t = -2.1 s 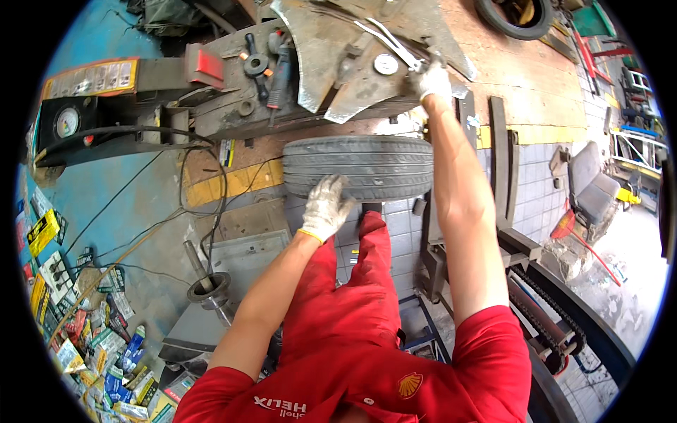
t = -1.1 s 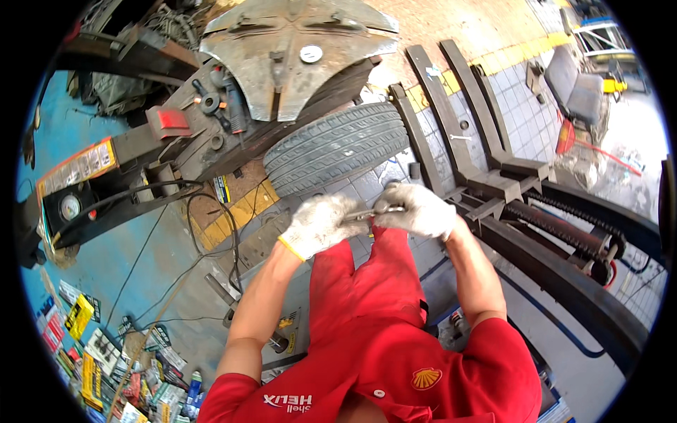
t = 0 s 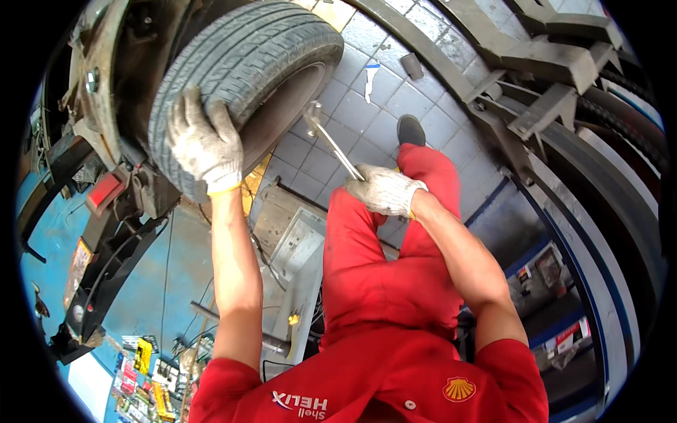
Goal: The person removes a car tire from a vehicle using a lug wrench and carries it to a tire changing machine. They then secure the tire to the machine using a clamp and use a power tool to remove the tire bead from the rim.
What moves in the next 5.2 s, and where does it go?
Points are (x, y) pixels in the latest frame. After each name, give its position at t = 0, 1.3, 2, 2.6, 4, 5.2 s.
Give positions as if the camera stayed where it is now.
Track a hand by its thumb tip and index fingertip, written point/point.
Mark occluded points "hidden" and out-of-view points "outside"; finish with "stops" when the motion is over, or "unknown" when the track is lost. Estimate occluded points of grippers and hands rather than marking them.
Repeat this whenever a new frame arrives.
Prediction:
car wheel with black tire: (249, 97) (230, 100) stops
metal wheel weight pliers: (332, 143) (304, 98) (284, 65) (274, 59) (271, 45) (271, 46)
left hand: (215, 99)/(194, 85) (310, 102)/(325, 95) (295, 62)/(307, 56) (276, 48)/(300, 54) (266, 25)/(288, 18) (266, 26)/(282, 18)
right hand: (350, 184)/(357, 185) (337, 121)/(344, 118) (315, 16)/(308, 12) (294, 5)/(289, 1) (320, 25)/(253, 15) (313, 25)/(248, 7)

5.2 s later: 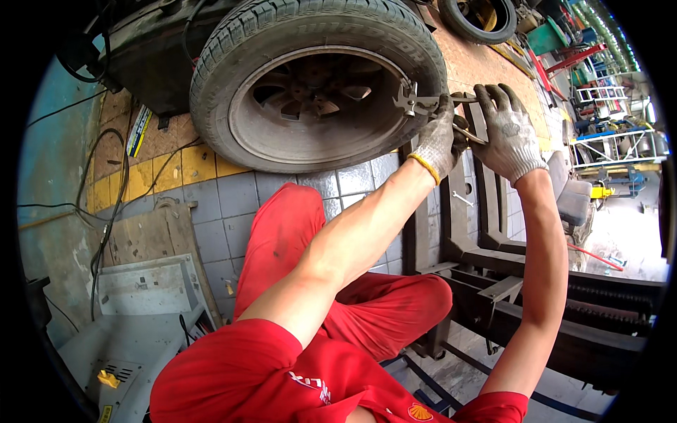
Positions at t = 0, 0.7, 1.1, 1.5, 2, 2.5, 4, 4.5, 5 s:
metal wheel weight pliers: (428, 106) (431, 106) (427, 109) (426, 116) (336, 142) (301, 167) (290, 204) (298, 217) (288, 153)
small clip-on wheel weight: (406, 84) (406, 84) (406, 84) (410, 86) (336, 101) hidden hidden hidden hidden
left hand: (449, 96)/(458, 106) (457, 132)/(451, 132) (418, 38)/(410, 13) (426, 42)/(412, 18) (435, 37)/(438, 10) (298, 117)/(292, 110) (175, 240)/(171, 241) (210, 286)/(200, 280) (199, 197)/(189, 189)
right hand: (477, 132)/(483, 84) (484, 134)/(476, 97) (470, 141)/(469, 102) (467, 163)/(466, 126) (355, 194)/(377, 153) (335, 197)/(345, 150) (307, 205)/(303, 200) (315, 213)/(313, 211) (322, 168)/(309, 169)

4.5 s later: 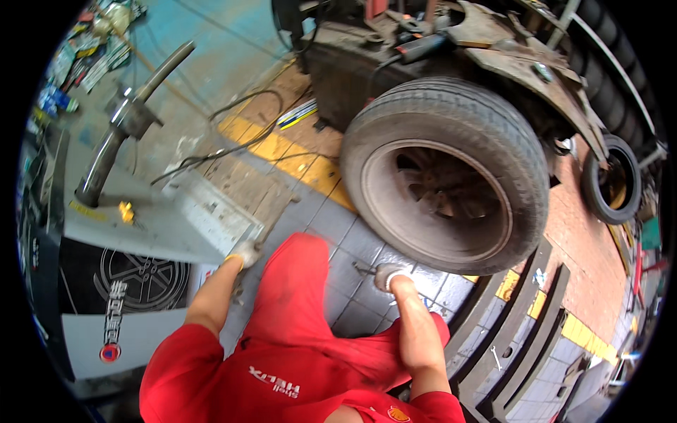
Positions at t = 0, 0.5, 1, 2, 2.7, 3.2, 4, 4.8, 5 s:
car wheel with black tire: (444, 180) (444, 180) (452, 177) (457, 170) (459, 178) (461, 185) (461, 188) stops
metal wheel weight pliers: (367, 271) (396, 213) (594, 67) (557, 61) hidden hidden hidden hidden hidden
blue-gray angle grinder: (423, 47) (423, 47) (423, 47) (443, 41) (401, 35) (347, 34) (419, 246) (410, 248) (407, 246)
left hand: (263, 254)/(260, 244) (316, 193)/(314, 182) (468, 153)/(467, 111) (437, 56)/(429, 40) (440, 49)/(429, 36) (350, 53)/(346, 57) (388, 295)/(385, 272) (393, 255)/(400, 225) (511, 126)/(518, 91)
right hand: (381, 279)/(381, 277) (410, 242)/(402, 238) (594, 83)/(601, 88) (531, 111)/(538, 108) (528, 110)/(534, 112) (543, 109)/(552, 106) (409, 247)/(410, 247) (392, 254)/(400, 253) (388, 252)/(400, 254)

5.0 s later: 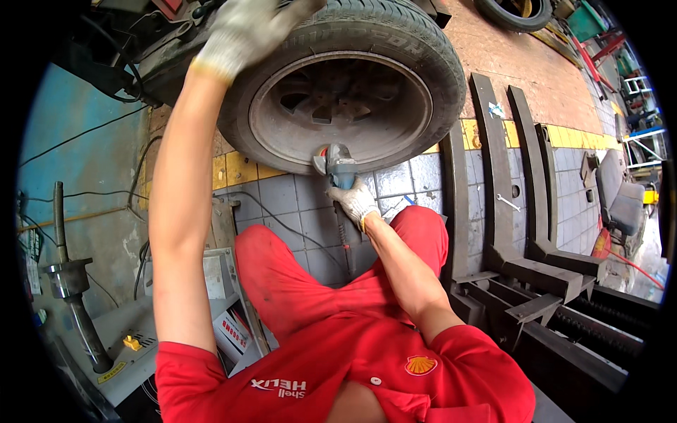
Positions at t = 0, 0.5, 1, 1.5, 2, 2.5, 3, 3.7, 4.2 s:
car wheel with black tire: (342, 90) (352, 96) (387, 110) (393, 107) (400, 108) (386, 101) (387, 106) (386, 102) (388, 100)
blue-gray angle grinder: (341, 172) (362, 157) (383, 168) (383, 171) (410, 178) (409, 186) (405, 151) (392, 134) (393, 134)
left hand: outside (416, 33)/outside (491, 87)/(476, 38) (505, 86)/(489, 44) (519, 92)/(494, 52) (500, 76)/(481, 35) (506, 88)/(486, 42) (499, 81)/(481, 37) (499, 79)/(479, 37)
right hand: (329, 191)/(343, 183) (353, 170)/(374, 165) (370, 179)/(384, 179) (371, 184)/(386, 178) (392, 189)/(412, 185) (391, 199)/(406, 196) (390, 160)/(408, 160) (385, 146)/(400, 141) (390, 145)/(402, 142)

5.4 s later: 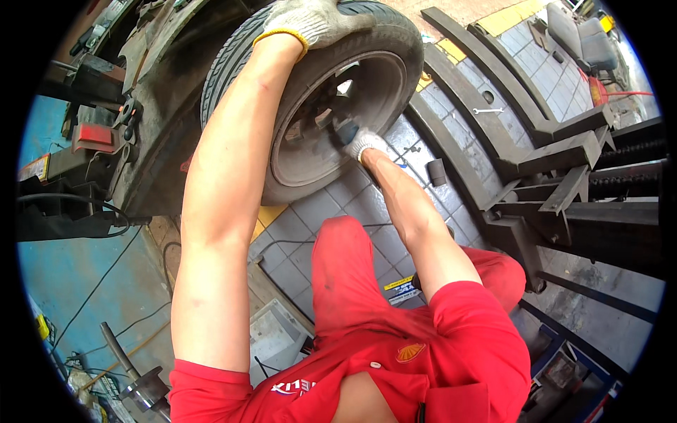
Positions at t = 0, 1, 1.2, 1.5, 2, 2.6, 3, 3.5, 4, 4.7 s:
car wheel with black tire: (315, 100) (300, 108) (324, 95) (345, 86) (318, 100) (318, 103) (319, 104) (315, 106) (296, 116) (320, 105)
blue-gray angle grinder: (347, 132) (331, 121) (357, 107) (377, 105) (344, 121) (343, 128) (352, 144) (345, 129) (328, 128) (342, 126)
left hand: (370, 19)/outside (352, 28)/(318, 7) (383, 17)/outside (413, 10)/outside (374, 24)/(340, 1) (367, 23)/outside (373, 23)/outside (370, 28)/(337, 2) (341, 35)/(309, 13) (371, 28)/(338, 1)
right hand: (344, 145)/(360, 136) (331, 122)/(340, 121) (352, 113)/(362, 112) (368, 101)/(377, 104) (344, 133)/(355, 126) (345, 140)/(357, 129) (353, 156)/(368, 144) (344, 145)/(359, 130) (326, 131)/(337, 125) (341, 131)/(353, 125)

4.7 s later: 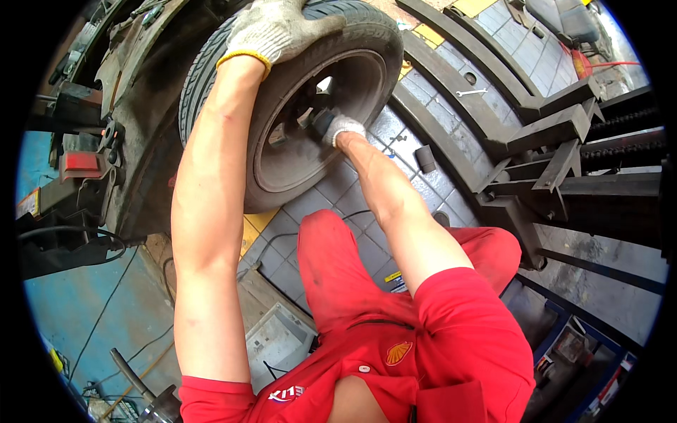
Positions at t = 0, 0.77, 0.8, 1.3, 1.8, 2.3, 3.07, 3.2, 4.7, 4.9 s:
car wheel with black tire: (296, 106) (299, 103) (298, 102) (296, 100) (293, 98) (292, 97) (289, 103) (285, 111) (286, 115) (297, 112)
blue-gray angle grinder: (324, 123) (364, 125) (361, 130) (370, 111) (363, 91) (369, 126) (367, 121) (365, 116) (331, 180) (336, 172)
left hand: (340, 21)/outside (346, 15)/outside (347, 15)/outside (342, 11)/outside (336, 11)/outside (333, 10)/outside (334, 11)/outside (324, 15)/(292, 4) (326, 19)/(296, 0) (342, 22)/outside
right hand: (323, 127)/(334, 120) (361, 143)/(378, 129) (361, 146)/(377, 131) (365, 126)/(385, 112) (362, 112)/(385, 90) (365, 141)/(381, 127) (361, 138)/(377, 128) (356, 134)/(374, 123) (328, 198)/(333, 186) (331, 187)/(336, 179)

